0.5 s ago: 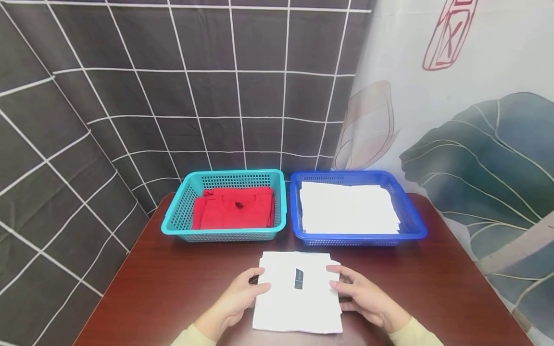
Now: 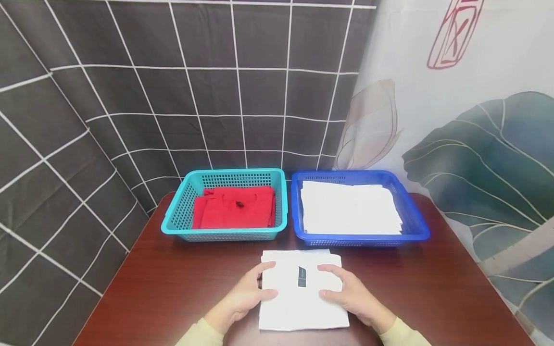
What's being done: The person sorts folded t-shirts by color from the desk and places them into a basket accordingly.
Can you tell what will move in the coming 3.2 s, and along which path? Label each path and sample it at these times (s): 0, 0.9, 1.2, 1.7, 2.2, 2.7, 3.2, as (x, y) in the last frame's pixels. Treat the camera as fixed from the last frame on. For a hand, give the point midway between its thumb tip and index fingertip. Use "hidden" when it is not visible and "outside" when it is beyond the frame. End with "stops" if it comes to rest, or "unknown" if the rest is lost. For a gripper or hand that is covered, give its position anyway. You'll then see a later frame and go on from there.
folded white t-shirt with dark label: (302, 289) (302, 290) (308, 280) (328, 241) (346, 210) (351, 197) (346, 202)
left hand: (280, 280) (275, 280) (279, 271) (303, 231) (324, 198) (333, 186) (330, 192)
right hand: (322, 283) (325, 284) (332, 275) (354, 237) (369, 201) (373, 185) (365, 191)

